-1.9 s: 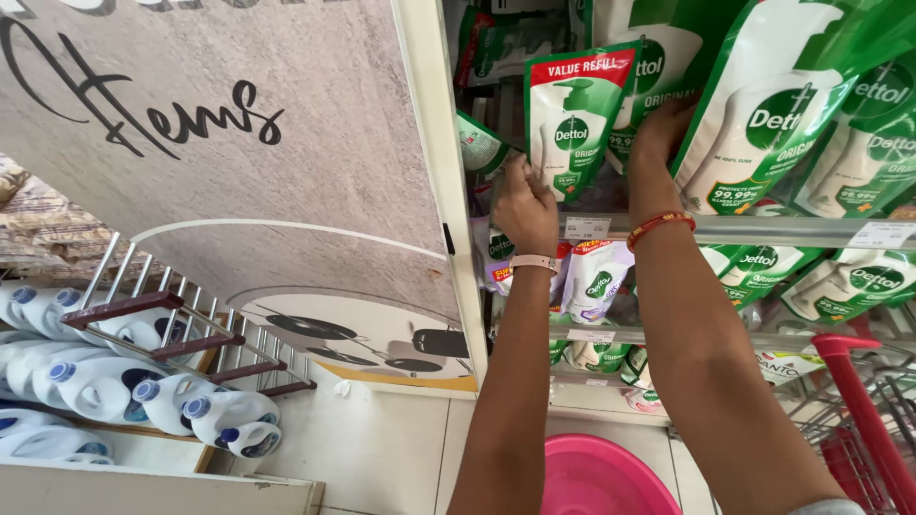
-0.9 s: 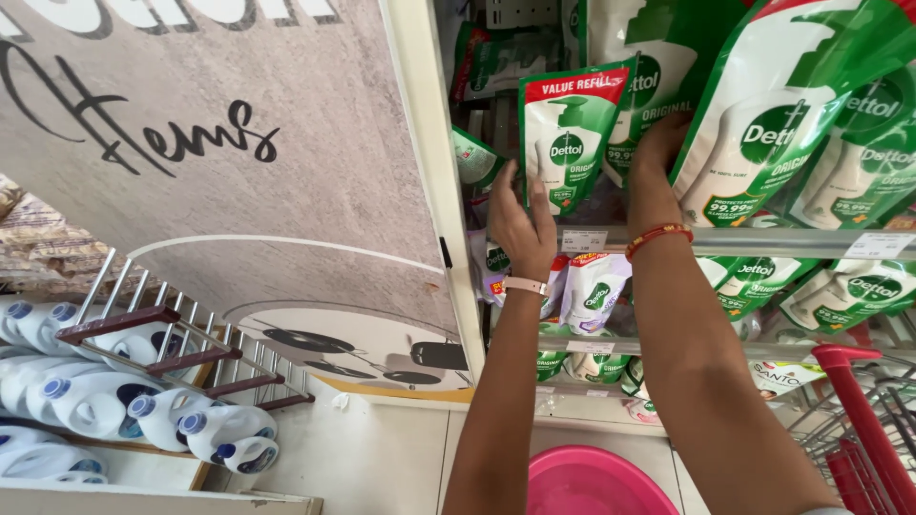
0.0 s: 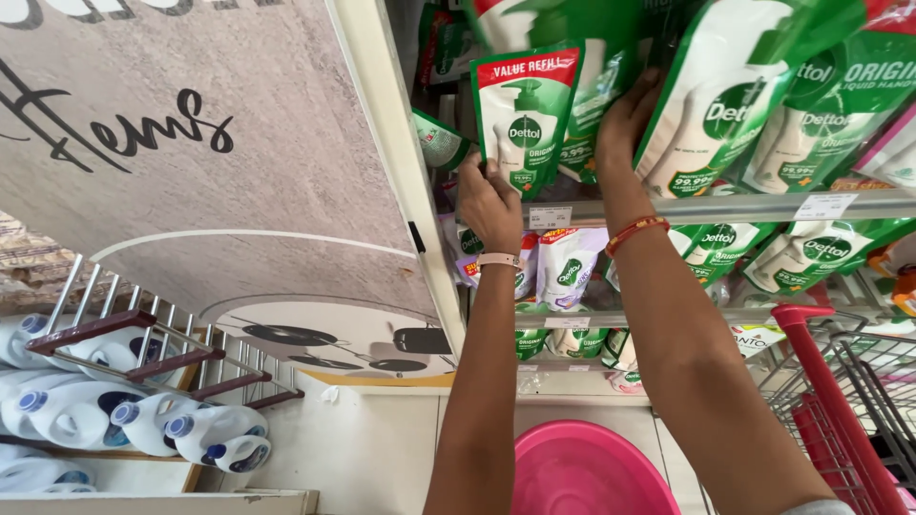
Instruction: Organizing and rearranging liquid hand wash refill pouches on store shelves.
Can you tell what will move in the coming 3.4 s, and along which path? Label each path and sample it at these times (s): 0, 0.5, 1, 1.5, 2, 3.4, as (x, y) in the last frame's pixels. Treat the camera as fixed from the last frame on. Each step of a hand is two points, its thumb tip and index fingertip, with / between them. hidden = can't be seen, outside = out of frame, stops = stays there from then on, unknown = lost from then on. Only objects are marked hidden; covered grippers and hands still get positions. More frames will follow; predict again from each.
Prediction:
small green Dettol value refill pouch: (525, 124) (523, 131) (524, 129) (509, 131) (499, 140) (580, 161)
large green Dettol super saver pouch: (572, 50) (502, 56) (516, 48) (498, 51) (629, 131) (780, 261)
left hand: (490, 167)/(479, 154) (527, 164)/(475, 147) (507, 158)/(482, 156) (491, 163)/(473, 153) (487, 174)/(461, 153) (711, 417)/(723, 391)
right hand: (653, 74)/(659, 68) (587, 83)/(605, 72) (593, 94)/(603, 80) (568, 102)/(570, 103) (718, 146)/(721, 165) (691, 391)/(797, 324)

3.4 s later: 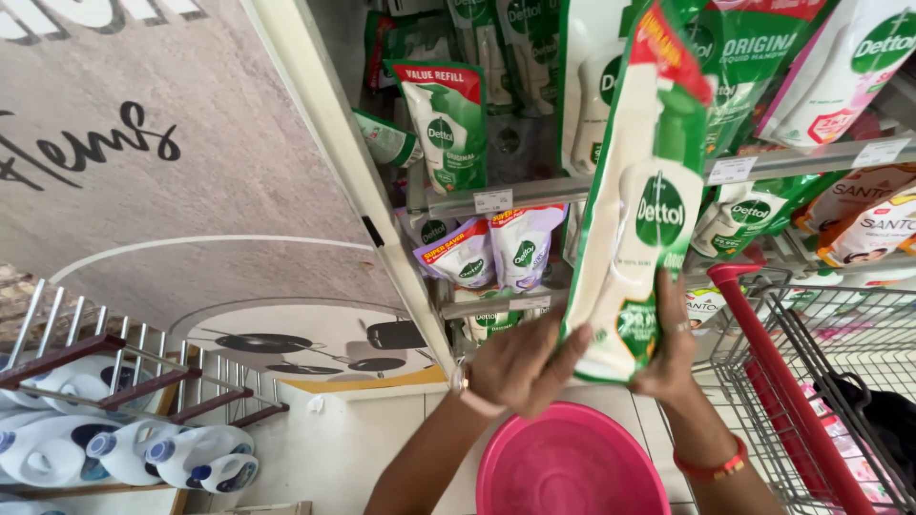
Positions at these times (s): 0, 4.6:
small green Dettol value refill pouch: (445, 127) (421, 124)
large green Dettol super saver pouch: (644, 207) (474, 83)
left hand: (584, 348)/(583, 319) (420, 152)/(381, 154)
right hand: (601, 343)/(674, 266) (478, 8)/(495, 3)

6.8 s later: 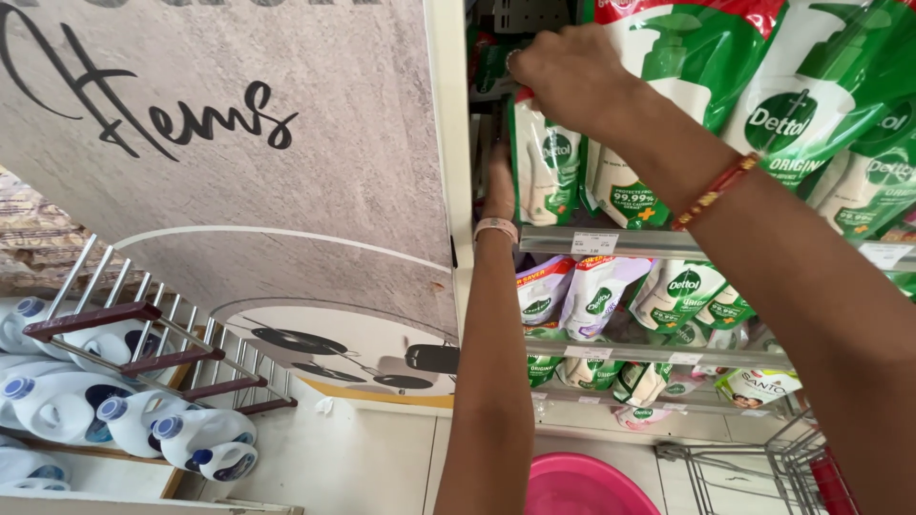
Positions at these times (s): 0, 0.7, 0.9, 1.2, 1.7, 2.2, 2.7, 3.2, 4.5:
small green Dettol value refill pouch: (547, 154) (541, 141) (541, 139) (544, 133) (857, 238) stops
small green Dettol refill pouch: (515, 96) (534, 61) (540, 49) (540, 49) (540, 49) (540, 49) hidden hidden hidden
wire shopping cart with red handle: (780, 465) (780, 465) (780, 465) (780, 465) (780, 465) (780, 465) (780, 465) outside outside
left hand: (502, 135)/(520, 128) (527, 142)/(499, 116) (532, 145)/(498, 110) (526, 153)/(485, 121) (565, 192)/(516, 155) (603, 226)/(586, 181) (659, 311)/(640, 275) outside outside
right hand: (539, 104)/(534, 80) (547, 61)/(526, 30) (572, 83)/(571, 64) (613, 159)/(616, 128) (633, 234)/(662, 192) (643, 276)/(660, 228) (775, 453)/(802, 428) outside outside

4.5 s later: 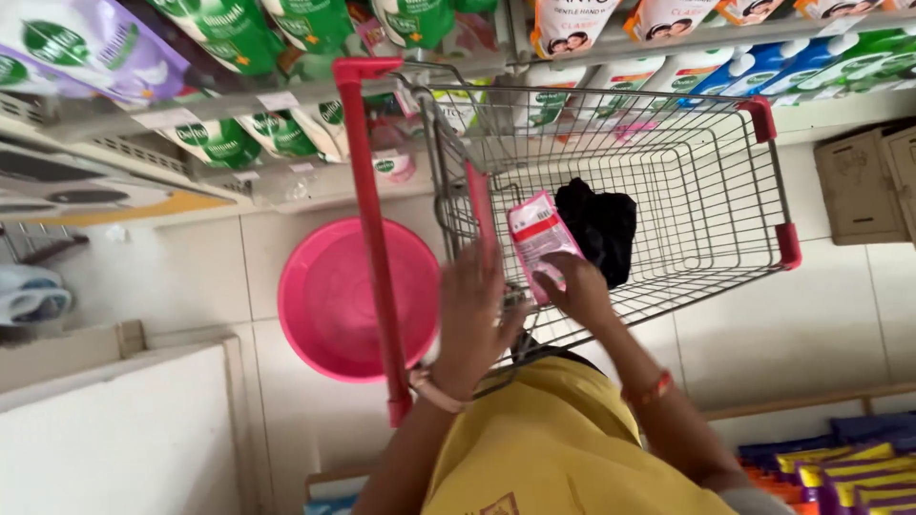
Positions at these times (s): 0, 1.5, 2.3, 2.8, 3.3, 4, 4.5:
pink Dettol skincare pouch: (544, 243) hidden (537, 171) (573, 81) outside outside outside
wire shopping cart with red handle: (587, 207) (623, 205) stops
left hand: (533, 299)/(493, 244) (522, 217)/(516, 227) (482, 146)/(491, 139) (474, 57)/(488, 53) unknown

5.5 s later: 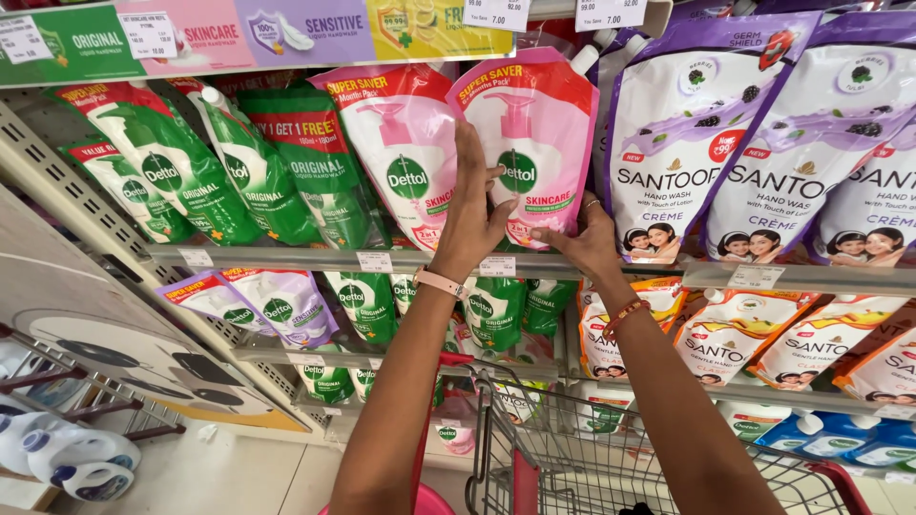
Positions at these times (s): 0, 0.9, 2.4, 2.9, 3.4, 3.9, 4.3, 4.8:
pink Dettol skincare pouch: (530, 150) (523, 202) stops
wire shopping cart with red handle: (637, 451) (637, 451) (580, 504) outside outside outside outside outside
green Dettol Original pouch: (494, 312) (494, 312) (494, 312) (494, 312) (494, 312) (492, 316) (484, 331) (469, 346)
left hand: (518, 201)/(467, 125) (481, 352)/(482, 333) (448, 460)/(431, 405) (515, 506)/(494, 455) (534, 460)/(532, 432) (480, 328)/(473, 313) (463, 327)/(447, 316) (435, 323)/(431, 312)
right hand: (535, 231)/(558, 192) (573, 319)/(607, 289) (474, 422)/(481, 412) outside/(495, 467) outside outside (544, 436)/(555, 405) (499, 332)/(497, 332)

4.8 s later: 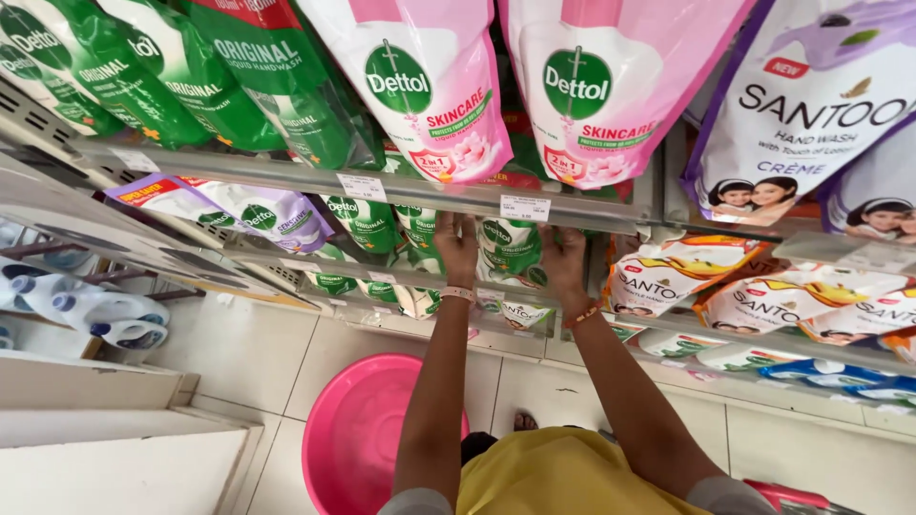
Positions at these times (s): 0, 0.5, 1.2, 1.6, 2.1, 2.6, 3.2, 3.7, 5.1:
green Dettol Original pouch: (508, 243) (517, 248) (515, 244) (510, 243) (499, 226) (493, 235) (499, 241) (496, 232) (496, 232)
green Dettol Original pouch: hidden hidden (578, 245) (579, 250) (564, 241) (562, 241) (555, 248) (555, 249) (568, 237)
left hand: (469, 213)/(463, 200) (473, 211)/(467, 216) (476, 210)/(480, 221) (471, 207)/(475, 209) (520, 245)/(488, 221) (519, 200)/(530, 170) (520, 203)/(532, 178) (504, 216)/(498, 188) (400, 185)/(400, 173)
right hand: (543, 222)/(540, 222) (566, 221)/(562, 229) (637, 215)/(646, 220) (639, 215)/(646, 211) (590, 224)/(606, 208) (583, 192)/(585, 178) (563, 181)/(570, 155) (560, 200)/(550, 176) (439, 188)/(435, 173)

